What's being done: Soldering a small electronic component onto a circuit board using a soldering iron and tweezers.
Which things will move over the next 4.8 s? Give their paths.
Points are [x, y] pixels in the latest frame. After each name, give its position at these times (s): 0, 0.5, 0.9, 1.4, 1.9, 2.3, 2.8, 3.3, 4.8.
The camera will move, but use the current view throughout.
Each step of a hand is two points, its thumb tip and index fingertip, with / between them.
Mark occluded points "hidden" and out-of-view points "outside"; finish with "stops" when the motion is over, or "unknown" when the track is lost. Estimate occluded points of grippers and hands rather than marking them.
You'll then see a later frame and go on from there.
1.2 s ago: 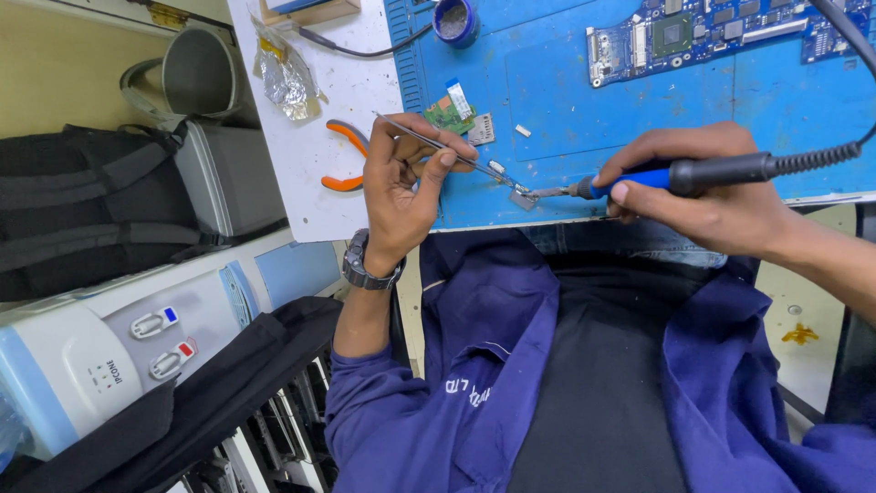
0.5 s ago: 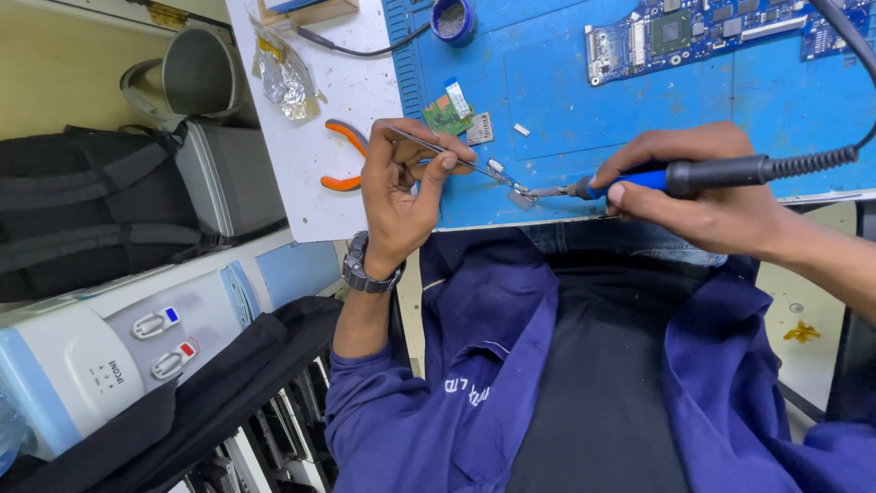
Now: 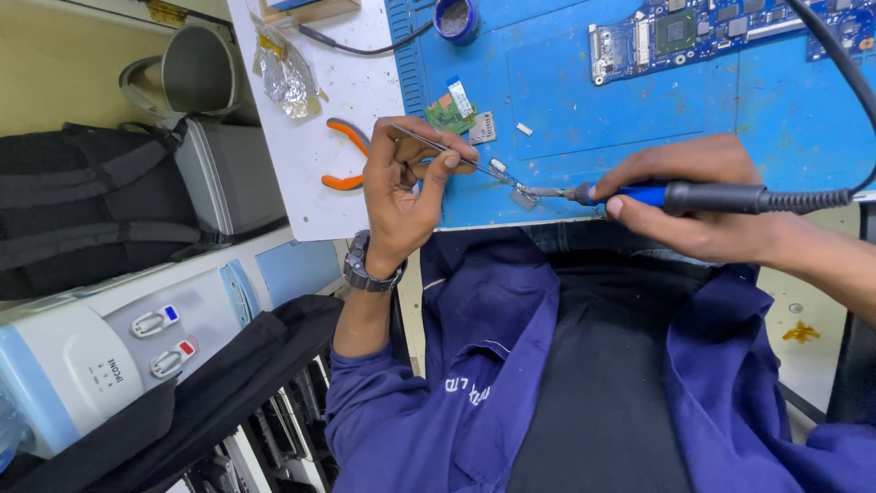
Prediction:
blue and black soldering iron: [652, 196] [653, 199] [696, 162] [734, 152] [735, 152] [733, 148] [737, 150] [730, 143] [728, 148]
metal tweezers: [452, 153] [436, 158] [462, 250] [515, 235] [499, 231] [498, 228] [486, 231] [378, 232] [456, 243]
small narrow circuit board with metal connectors: [515, 186] [515, 186] [515, 186] [503, 177] [513, 186] [515, 188] [510, 190] [451, 205] [503, 204]
left hand: [451, 150]/[436, 141] [442, 152]/[428, 142] [452, 223]/[467, 216] [507, 193]/[513, 207] [503, 191]/[513, 196] [494, 201]/[505, 210] [511, 220]/[508, 211] [399, 225]/[400, 210] [507, 239]/[477, 235]
right hand: [609, 205]/[599, 196] [607, 203]/[598, 195] [644, 158]/[641, 150] [671, 146]/[670, 135] [675, 147]/[669, 133] stops

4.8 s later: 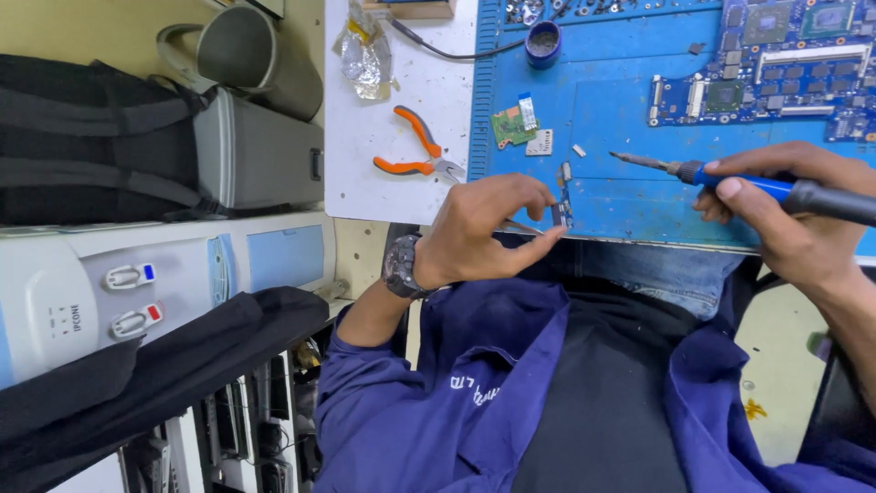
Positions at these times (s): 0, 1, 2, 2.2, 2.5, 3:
blue and black soldering iron: [760, 188] [685, 240] [671, 251] [669, 250] [669, 253] [660, 263]
metal tweezers: [515, 225] [542, 218] [522, 177] [516, 176] [507, 193] [512, 185]
left hand: [563, 229]/[537, 219] [575, 218]/[551, 209] [540, 187]/[533, 183] [518, 184]/[537, 180] [522, 199]/[525, 185] [528, 186]/[524, 179]
right hand: [719, 179]/[712, 167] [648, 235]/[637, 223] [635, 244]/[625, 236] [635, 245]/[625, 235] [632, 247]/[624, 235] [628, 254]/[619, 244]

